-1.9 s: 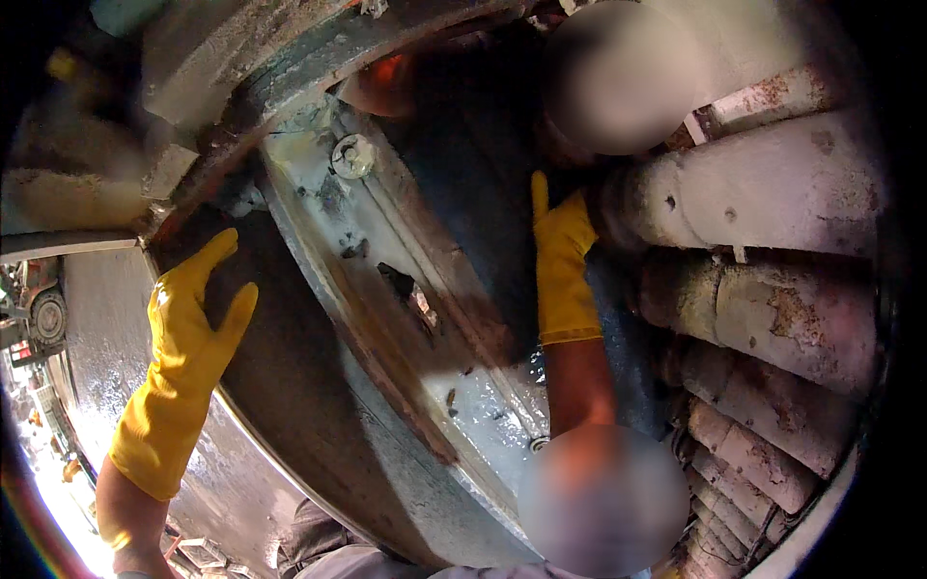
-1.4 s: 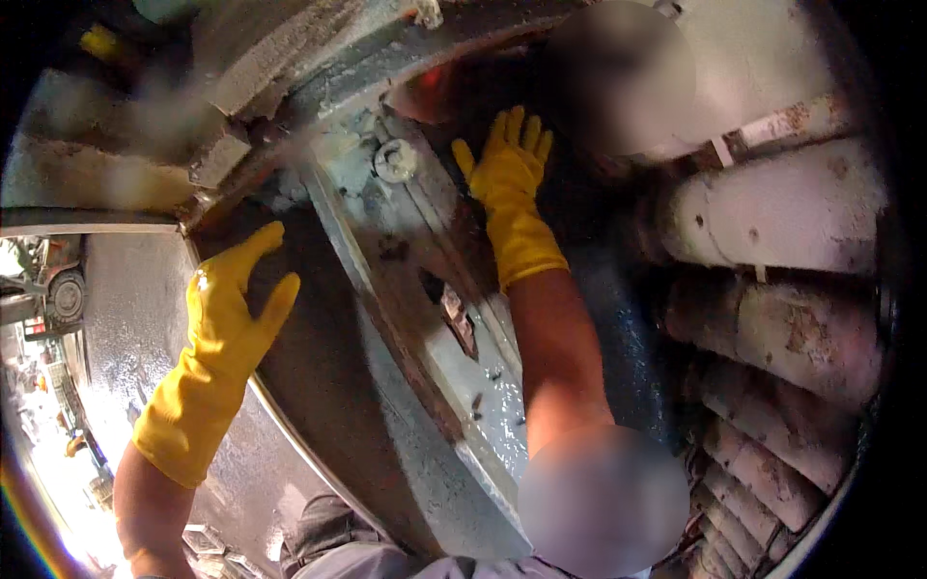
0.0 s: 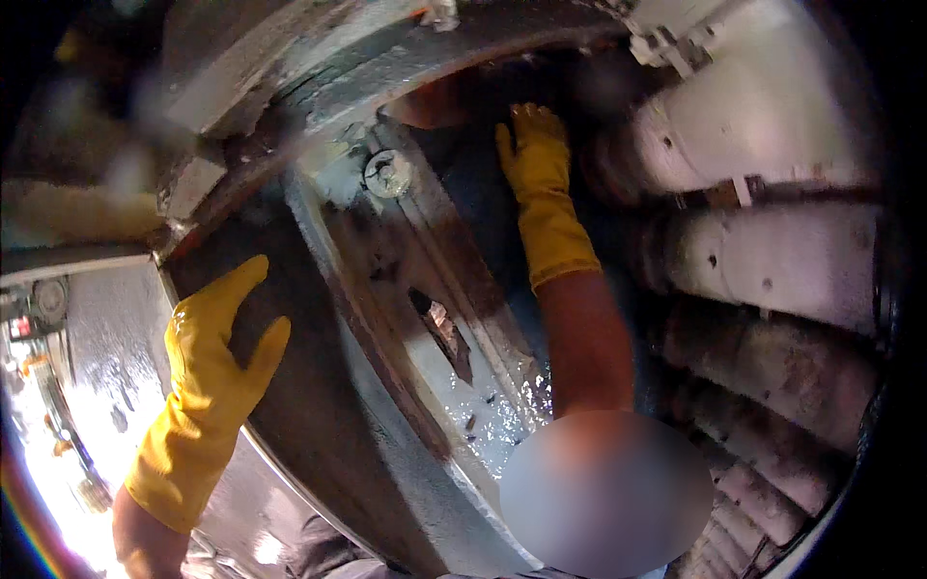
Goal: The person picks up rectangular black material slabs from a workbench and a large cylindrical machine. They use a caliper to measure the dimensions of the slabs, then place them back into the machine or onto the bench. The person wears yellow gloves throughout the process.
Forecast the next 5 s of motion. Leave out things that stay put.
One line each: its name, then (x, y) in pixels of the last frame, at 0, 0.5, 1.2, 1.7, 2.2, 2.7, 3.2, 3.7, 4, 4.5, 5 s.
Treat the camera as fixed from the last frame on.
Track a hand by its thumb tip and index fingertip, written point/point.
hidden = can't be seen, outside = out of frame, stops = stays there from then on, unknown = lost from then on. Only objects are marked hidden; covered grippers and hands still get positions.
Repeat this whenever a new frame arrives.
left hand: (265, 323)/(253, 263) (271, 322)/(253, 267) (271, 328)/(252, 271) (272, 320)/(254, 265) (280, 319)/(259, 262) (263, 320)/(248, 265) (260, 318)/(247, 258) (259, 309)/(243, 253) (265, 313)/(247, 256) (277, 316)/(254, 258) (318, 347)/(297, 286)
right hand: (498, 120)/(513, 102) (544, 214)/(583, 203) (493, 133)/(507, 108) (404, 134)/(456, 87) (426, 148)/(470, 105) (596, 220)/(634, 215) (574, 174)/(603, 172) (543, 176)/(566, 166) (519, 181)/(552, 149) (500, 126)/(526, 100) (355, 380)/(384, 300)

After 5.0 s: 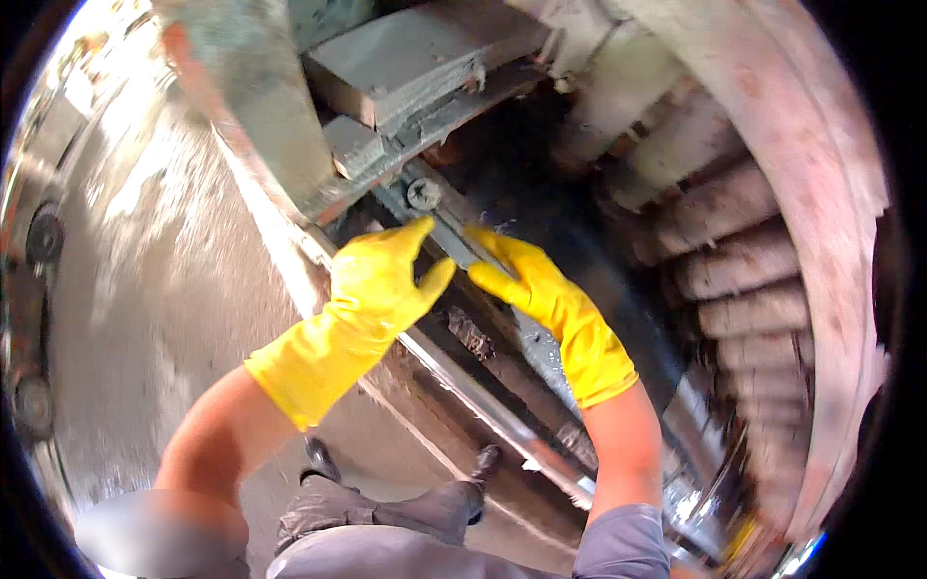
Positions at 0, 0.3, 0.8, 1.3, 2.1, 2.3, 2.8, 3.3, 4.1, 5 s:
left hand: (443, 264)/(428, 221) (375, 397)/(390, 358) (151, 360)/(145, 356) (126, 265)/(121, 272) (264, 40)/(279, 26) (304, 31)/(326, 13) (313, 34)/(336, 24) (336, 25)/(361, 14) (358, 42)/(386, 30) (364, 35)/(385, 22)
right hand: (476, 277)/(471, 238) (462, 328)/(489, 335) (498, 367)/(536, 361) (243, 238)/(271, 241) (370, 27)/(392, 37) (364, 29)/(382, 35) (356, 34)/(375, 33) (350, 31)/(371, 32) stops

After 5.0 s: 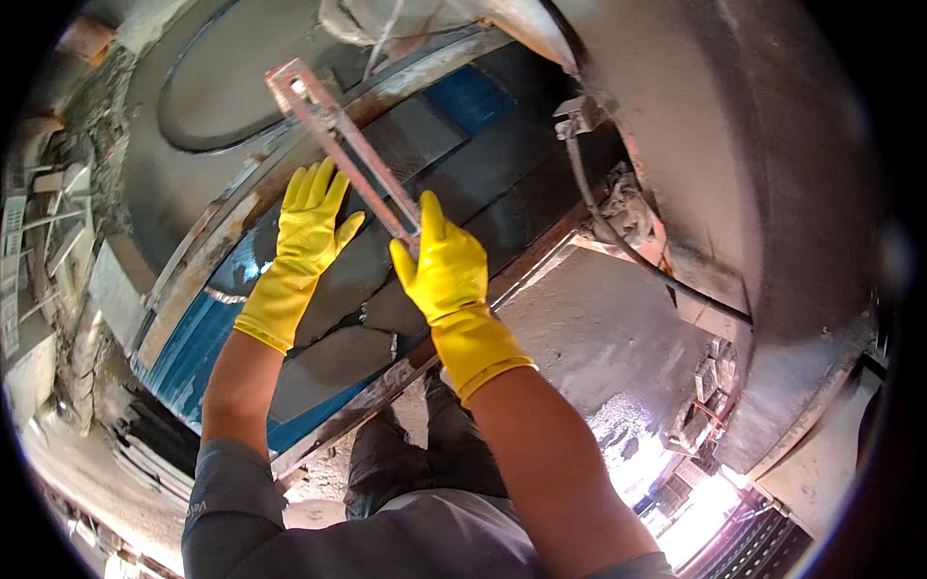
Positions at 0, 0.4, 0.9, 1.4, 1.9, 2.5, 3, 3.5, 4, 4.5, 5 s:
left hand: (355, 214)/(347, 169) (324, 323)/(301, 280) (351, 327)/(321, 288) (336, 405)/(295, 375) (298, 276)/(265, 228) (363, 216)/(349, 162) (343, 238)/(336, 200) (368, 456)/(342, 455) (543, 317)/(530, 305) (725, 201)/(723, 188) (725, 211)/(713, 207)
right hand: (399, 243)/(431, 195) (403, 239)/(435, 194) (407, 230)/(441, 183) (408, 227)/(442, 182) (405, 231)/(435, 188) (397, 239)/(428, 191) (393, 222)/(425, 176) (555, 378)/(563, 364) (650, 348)/(651, 338) (657, 344)/(652, 347) (771, 175)/(767, 163)

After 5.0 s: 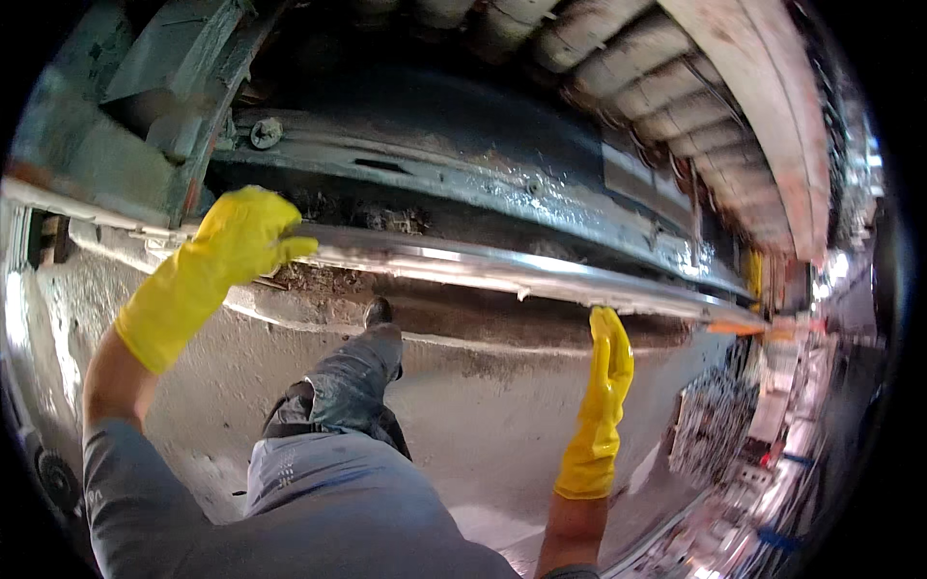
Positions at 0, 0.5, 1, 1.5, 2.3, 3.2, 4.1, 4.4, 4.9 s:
left hand: (309, 255)/(286, 226) (277, 208)/(268, 189) (274, 203)/(256, 175) (276, 203)/(256, 179) (275, 204)/(254, 180) (345, 75)/(326, 47) (265, 201)/(242, 171) stops
right hand: (600, 337)/(605, 311) (415, 120)/(427, 88) (330, 84)/(354, 61) (290, 82)/(311, 56) (370, 62)/(388, 45) (374, 64)/(389, 48) (355, 56)/(379, 34) (321, 50)/(350, 24) (314, 54)/(339, 42)

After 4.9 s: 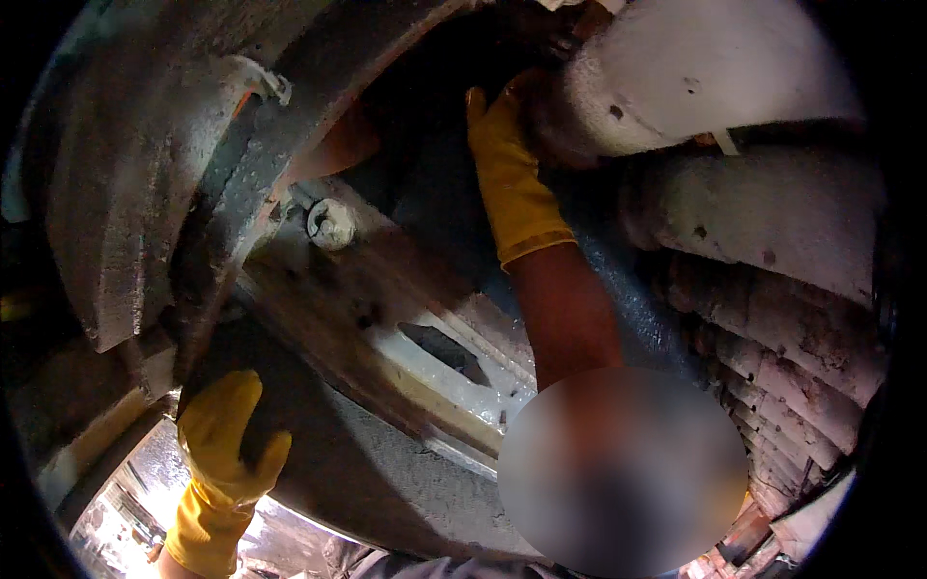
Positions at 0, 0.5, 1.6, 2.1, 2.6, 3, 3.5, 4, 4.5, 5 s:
left hand: (280, 432)/(251, 385) (268, 419)/(242, 381) (280, 419)/(256, 379) (287, 407)/(265, 374) (279, 479)/(290, 468) (163, 457)/(164, 462) (135, 315)/(140, 308) (123, 206)/(127, 192) (214, 362)/(231, 342) (266, 419)/(277, 400)
right hand: (468, 86)/(515, 78) (470, 108)/(516, 84) (376, 202)/(403, 136) (399, 268)/(407, 225) (399, 463)/(451, 472) (452, 448)/(494, 469) (197, 304)/(219, 282) (232, 426)/(241, 420) (195, 420)/(205, 419) (340, 539)/(346, 533)

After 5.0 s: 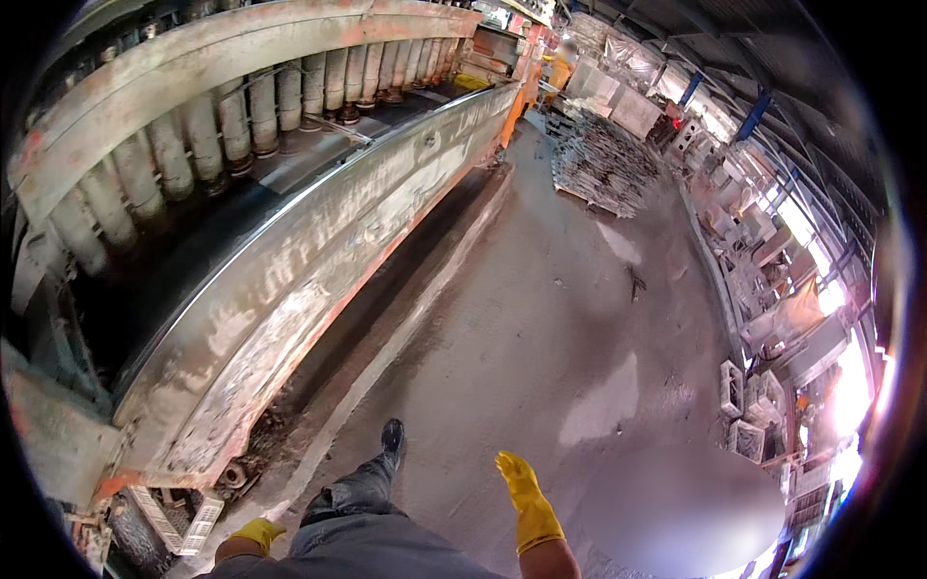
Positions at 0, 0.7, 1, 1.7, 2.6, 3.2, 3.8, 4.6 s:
left hand: (299, 524)/(295, 515) (456, 257)/(447, 258) (479, 220)/(468, 220) (472, 111)/(461, 106) (452, 110)/(441, 99) (449, 104)/(446, 99) (455, 109)/(443, 101) (443, 100)/(431, 99)
right hand: (502, 460)/(498, 455) (543, 402)/(544, 405) (608, 299)/(610, 298) (579, 237)/(578, 239) (505, 89)/(502, 88) stops

